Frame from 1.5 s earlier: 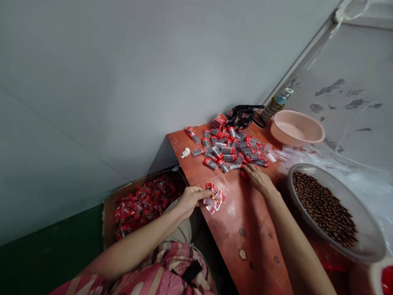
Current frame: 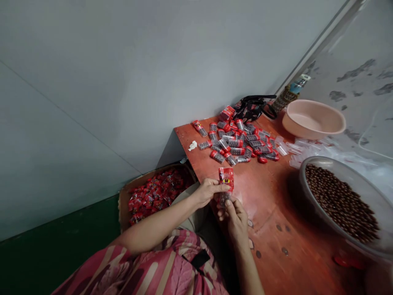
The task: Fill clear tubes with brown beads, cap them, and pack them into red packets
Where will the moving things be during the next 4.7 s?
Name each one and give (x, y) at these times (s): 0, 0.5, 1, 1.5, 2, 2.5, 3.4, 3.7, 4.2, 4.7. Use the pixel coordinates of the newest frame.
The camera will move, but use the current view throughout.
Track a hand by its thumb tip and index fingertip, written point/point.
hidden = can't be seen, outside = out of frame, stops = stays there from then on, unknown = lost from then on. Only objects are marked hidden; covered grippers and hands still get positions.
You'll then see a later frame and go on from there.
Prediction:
red printed packet: (227, 180) (226, 179) (224, 181) (226, 182) (197, 176) hidden hidden hidden hidden hidden
red-capped tube of brown beads: (225, 193) (227, 187) (225, 187) (226, 186) (198, 179) hidden hidden hidden hidden hidden
red printed packet: hidden hidden hidden hidden (222, 190) (224, 191) (215, 187) (205, 177) (213, 175) (222, 177)
red-capped tube of brown beads: (217, 156) (217, 156) (217, 156) (217, 156) (217, 156) (217, 156) (217, 156) (218, 156) (222, 188) (225, 189)
left hand: (230, 187)/(228, 193) (231, 187)/(227, 191) (229, 188)/(227, 191) (230, 191)/(227, 194) (192, 182)/(198, 184) (224, 191)/(227, 185) (215, 184)/(214, 189) (206, 174)/(204, 179) (213, 171)/(212, 174) (224, 180)/(223, 183)
right hand: (228, 202)/(224, 200) (227, 201)/(226, 197) (226, 202)/(225, 201) (228, 201)/(229, 196) (218, 197)/(222, 194) (235, 202)/(232, 203) (225, 164)/(226, 164) (219, 159)/(219, 157) (221, 195)/(219, 194) (223, 197)/(222, 194)

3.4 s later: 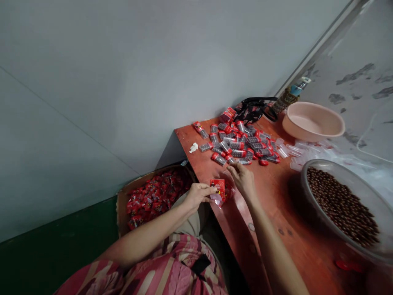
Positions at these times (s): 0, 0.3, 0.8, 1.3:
red printed packet: (217, 191) (207, 181) (216, 179) (225, 181)
red-capped tube of brown beads: (219, 159) (219, 158) (224, 192) (228, 194)
left hand: (218, 189)/(217, 193) (208, 178)/(206, 182) (215, 174)/(215, 177) (227, 184)/(226, 188)
right hand: (228, 167)/(228, 167) (220, 162)/(221, 160) (224, 200)/(222, 198) (226, 201)/(225, 198)

